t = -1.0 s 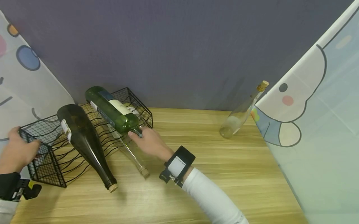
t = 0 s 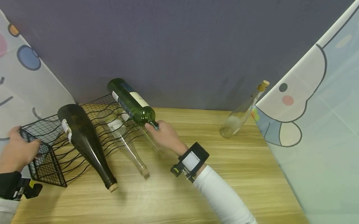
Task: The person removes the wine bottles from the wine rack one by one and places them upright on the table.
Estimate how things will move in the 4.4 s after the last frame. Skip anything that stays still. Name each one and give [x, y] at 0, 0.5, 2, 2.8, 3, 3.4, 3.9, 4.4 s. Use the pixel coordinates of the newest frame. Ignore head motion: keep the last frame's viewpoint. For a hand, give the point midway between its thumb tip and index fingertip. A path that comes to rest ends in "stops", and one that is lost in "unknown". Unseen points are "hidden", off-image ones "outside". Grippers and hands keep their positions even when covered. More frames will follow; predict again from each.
green wine bottle with cream and blue label: [135, 105] [148, 100] [181, 95] [189, 102] [190, 105] [190, 108] [191, 116] [192, 118]
right hand: [146, 131] [158, 124] [190, 118] [196, 122] [198, 124] [199, 126] [202, 131] [203, 133]

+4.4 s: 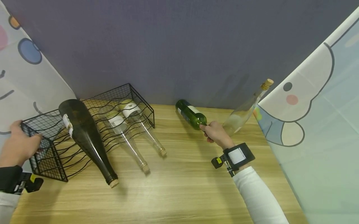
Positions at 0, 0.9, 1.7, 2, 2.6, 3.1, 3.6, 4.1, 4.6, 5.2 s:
right hand: [204, 131] [206, 133] [210, 125] [215, 120] [224, 112] [222, 111] [208, 117] [197, 128] [199, 125] [199, 121]

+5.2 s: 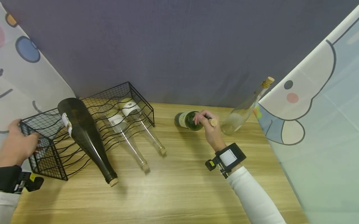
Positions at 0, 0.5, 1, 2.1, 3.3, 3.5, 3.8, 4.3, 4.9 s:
green wine bottle with cream and blue label: [191, 121] [191, 122] [189, 127] [187, 142] [186, 144] [186, 144] [185, 144] [187, 140] [191, 135]
right hand: [198, 120] [199, 119] [192, 122] [188, 126] [182, 132] [182, 131] [181, 130] [183, 126] [189, 120]

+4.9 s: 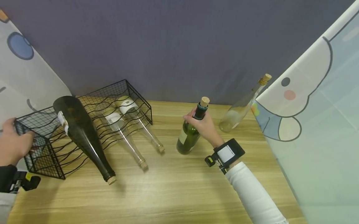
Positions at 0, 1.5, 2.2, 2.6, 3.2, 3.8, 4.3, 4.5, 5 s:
green wine bottle with cream and blue label: [190, 133] [220, 123] [234, 124] [242, 125] [245, 125] stops
right hand: [187, 118] [225, 107] [242, 107] [249, 108] [256, 107] [260, 102] [294, 76] [290, 63] [262, 39]

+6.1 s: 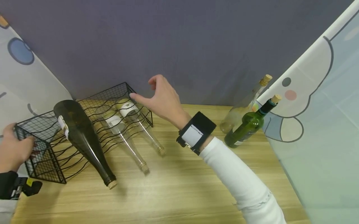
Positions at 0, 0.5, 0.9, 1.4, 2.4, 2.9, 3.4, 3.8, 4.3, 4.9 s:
tall dark tapered wine bottle with white label: [83, 137] [83, 137] [83, 137] [83, 137] [83, 137] [84, 136] [87, 131] [86, 130] [83, 133] [94, 126]
right hand: [138, 88] [115, 112] [107, 124] [100, 145] [91, 168] [92, 166] [97, 156] [101, 154] [100, 156] [110, 148]

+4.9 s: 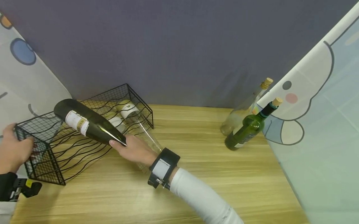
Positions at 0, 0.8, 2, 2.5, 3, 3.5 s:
tall dark tapered wine bottle with white label: [95, 127] [100, 116] [131, 104] [141, 101] [153, 95] [173, 94]
right hand: [111, 149] [117, 140] [144, 126] [151, 123] [163, 117] [182, 115]

